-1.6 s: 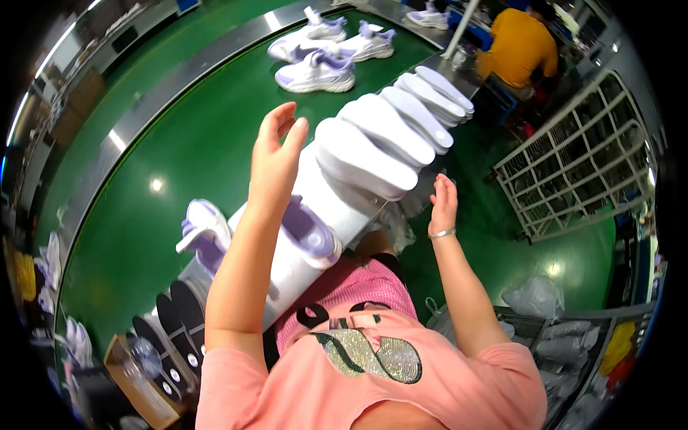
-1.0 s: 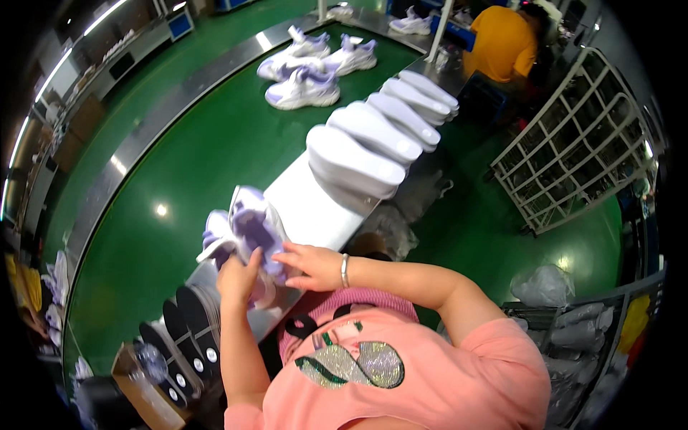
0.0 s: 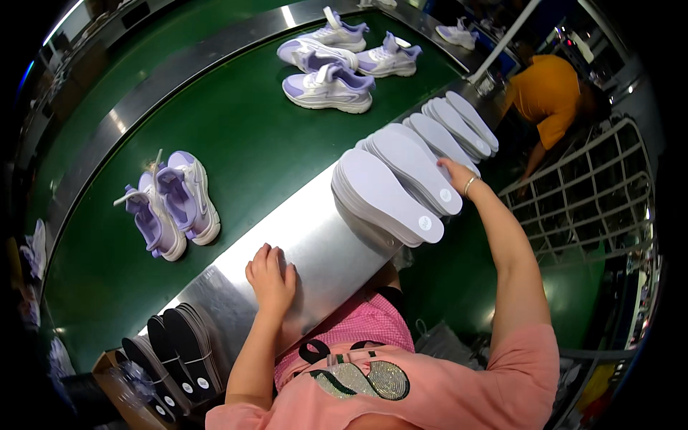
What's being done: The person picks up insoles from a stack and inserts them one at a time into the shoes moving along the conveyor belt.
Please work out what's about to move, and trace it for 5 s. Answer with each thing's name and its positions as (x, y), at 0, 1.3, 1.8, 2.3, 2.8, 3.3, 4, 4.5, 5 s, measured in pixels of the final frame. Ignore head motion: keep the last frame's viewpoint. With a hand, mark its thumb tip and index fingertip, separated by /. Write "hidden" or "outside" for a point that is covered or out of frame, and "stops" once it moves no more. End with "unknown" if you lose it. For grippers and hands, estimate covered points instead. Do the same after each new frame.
white and purple sneaker: (328, 89) (293, 84) (241, 242) (269, 266) (269, 267) (279, 276) stops
white and purple sneaker: (312, 56) (295, 58) (259, 214) (293, 244) stops
white insole: hidden hidden (383, 180) (379, 187) (398, 166) (318, 274) (307, 267) hidden hidden
left hand: (289, 267)/(277, 249) (294, 285)/(288, 273) (303, 253)/(244, 241) (275, 265)/(247, 242) (298, 268)/(290, 252) (274, 232)/(274, 230) stops
right hand: (440, 183)/(439, 166) (332, 75)/(340, 70) (298, 239)/(320, 228) (382, 206)/(387, 189) (397, 182)/(407, 167) (350, 280)/(352, 275) (337, 277)/(334, 272) (318, 269)/(320, 266) (333, 273)/(330, 267)

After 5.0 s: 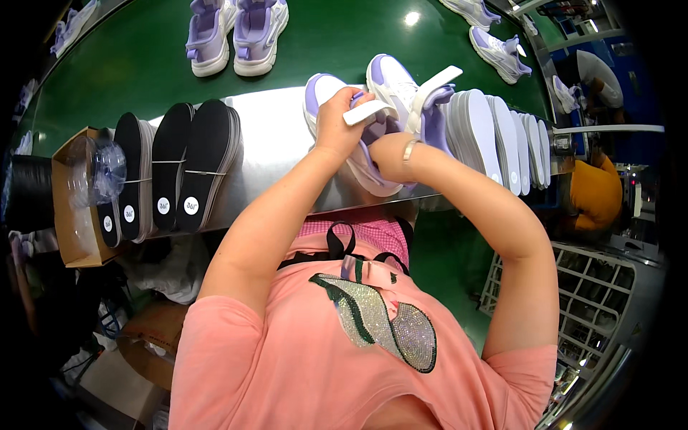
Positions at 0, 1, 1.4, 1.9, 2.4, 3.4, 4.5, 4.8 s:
white and purple sneaker: (347, 135) (352, 134) (312, 112) (302, 105) stops
white and purple sneaker: (409, 104) (409, 104) (412, 113) (407, 132) (400, 133) (399, 143) stops
white insole: hidden (378, 153) (319, 128) (313, 117) stops
white insole: hidden hidden (508, 138) (504, 125) (508, 151) (417, 154) hidden hidden
left hand: (374, 96)/(366, 97) (366, 112)/(361, 101) (305, 78)/(297, 54) (418, 111)/(402, 90) (405, 103)/(390, 90) (406, 126)/(396, 111) stops
right hand: (390, 174)/(387, 167) (392, 187)/(393, 184) (425, 161)/(430, 143) (498, 137)/(505, 130) (511, 147)/(505, 153) (415, 174)/(418, 174) (410, 171)/(408, 169) (419, 182)/(417, 179)

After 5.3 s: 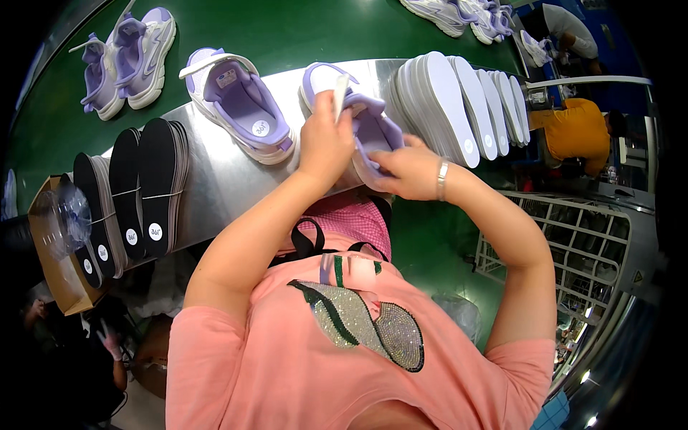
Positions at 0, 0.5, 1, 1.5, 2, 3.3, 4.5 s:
white and purple sneaker: (239, 106) (239, 106) (239, 106) (239, 106) (239, 106) (223, 51) (187, 21)
white and purple sneaker: (355, 124) (352, 124) (354, 133) (354, 127) (351, 124) (286, 75) (245, 6)
white and purple sneaker: (433, 14) (433, 14) (433, 14) (433, 14) (433, 14) (433, 14) outside
left hand: (348, 108)/(338, 98) (355, 114)/(342, 98) (339, 126)/(323, 108) (364, 113)/(351, 93) (354, 106)/(338, 89) (258, 70)/(241, 39) (318, 130)/(317, 114)
right hand: (381, 181)/(378, 168) (391, 187)/(388, 175) (421, 148)/(410, 126) (373, 159)/(359, 145) (368, 154)/(365, 144) (338, 133)/(334, 96) outside

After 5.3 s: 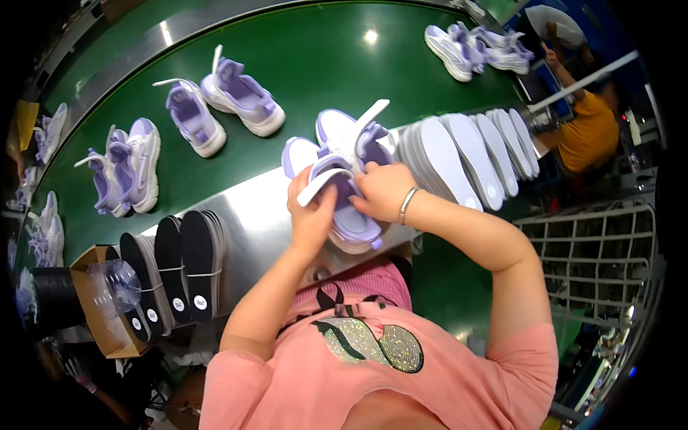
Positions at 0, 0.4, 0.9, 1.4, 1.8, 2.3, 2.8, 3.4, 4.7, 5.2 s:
white and purple sneaker: (333, 199) (340, 209) (341, 207) (339, 204) (343, 207) (339, 201) (342, 199) (347, 200) (302, 195) (305, 195)
white and purple sneaker: (357, 142) (371, 182) (371, 182) (371, 182) (371, 182) (371, 182) (371, 182) (371, 182) (381, 168) (383, 187)
white insole: (449, 161) (447, 158) (457, 158) (365, 201) (379, 216) hidden hidden (368, 213) (310, 212) (310, 208)
left hand: (337, 192)/(314, 166) (337, 174)/(333, 173) (344, 193)/(338, 174) (349, 197)/(341, 178) (352, 199)/(341, 177) (353, 201)/(344, 179) (349, 195)/(342, 175) (348, 203)/(339, 178) (291, 166)/(286, 156) (392, 179)/(372, 152)
right hand: (359, 200)/(369, 190) (443, 176)/(454, 166) (452, 178)/(459, 171) (366, 221)/(373, 216) (400, 237)/(403, 227) (366, 221)/(358, 212) (362, 220)/(350, 198) (378, 241)/(374, 229) (400, 206)/(401, 188) (461, 171)/(466, 158)

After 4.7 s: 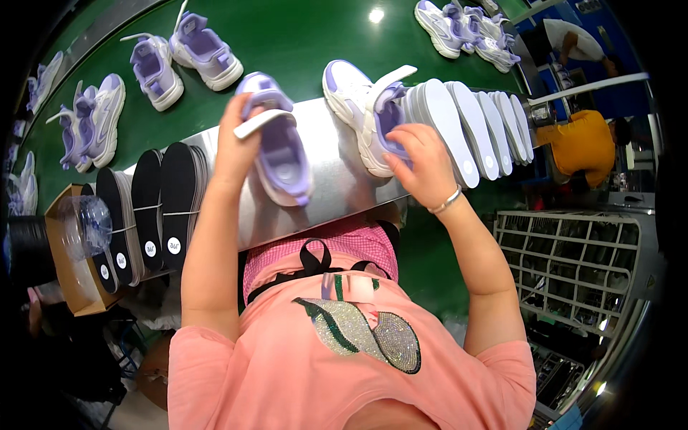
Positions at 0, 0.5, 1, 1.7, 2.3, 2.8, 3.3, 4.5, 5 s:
white and purple sneaker: (368, 116) (364, 140) (364, 140) (371, 156) (372, 155) (372, 151) (373, 151) (376, 151) (386, 156)
white insole: (473, 127) (472, 115) (488, 120) (433, 191) (411, 176) (392, 165) hidden (396, 172) (360, 138)
left hand: (266, 109)/(262, 99) (379, 133)/(359, 101) (368, 114)/(356, 109) (374, 137)/(366, 118) (377, 140)/(366, 122) (379, 140)/(373, 126) (381, 140)/(374, 124) (382, 146)/(373, 132) (393, 143)/(378, 121)
right hand: (385, 164)/(388, 144) (455, 137)/(462, 126) (489, 131)/(490, 135) (415, 183)/(418, 192) (422, 204)/(432, 194) (390, 185)/(396, 182) (391, 179)/(391, 175) (409, 211)/(406, 198) (404, 205)/(410, 201)

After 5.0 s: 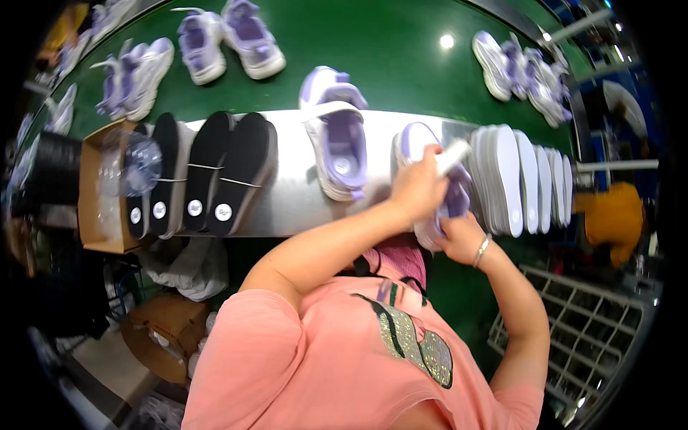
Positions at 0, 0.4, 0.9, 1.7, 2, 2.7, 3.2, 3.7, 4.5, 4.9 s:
white and purple sneaker: (335, 134) (331, 116) (313, 53) (302, 32) stops
white and purple sneaker: (432, 185) (408, 159) (364, 81) (349, 40) stops
white and purple sneaker: (492, 67) (492, 67) (492, 67) (487, 60) (492, 57) (412, 133) (425, 152) (420, 153) (407, 149) (417, 160)
white and purple sneaker: (516, 67) (516, 67) (516, 67) (518, 60) (519, 62) (494, 111) (485, 139) stops
white insole: (412, 164) (393, 135) (364, 96) (350, 46) (350, 46) hidden hidden hidden hidden hidden
white insole: hidden hidden hidden hidden hidden (526, 170) (516, 166) (498, 164) (446, 159) (457, 174)
left hand: (444, 176)/(435, 150) (382, 169)/(348, 111) (347, 66)/(332, 20) (380, 164)/(383, 146) (382, 166)/(387, 149) (410, 142)/(380, 112) (432, 139)/(422, 116) (424, 132)/(419, 114) (422, 149)/(412, 120) (426, 155)/(422, 130)
right hand: (437, 238)/(443, 236) (402, 211)/(413, 208) (422, 190)/(424, 165) (501, 87)/(505, 80) (502, 80)/(509, 77) (442, 175)/(447, 161) (509, 184)/(520, 179) (514, 200)/(518, 197) (450, 194)/(450, 190) (470, 201)/(465, 197)

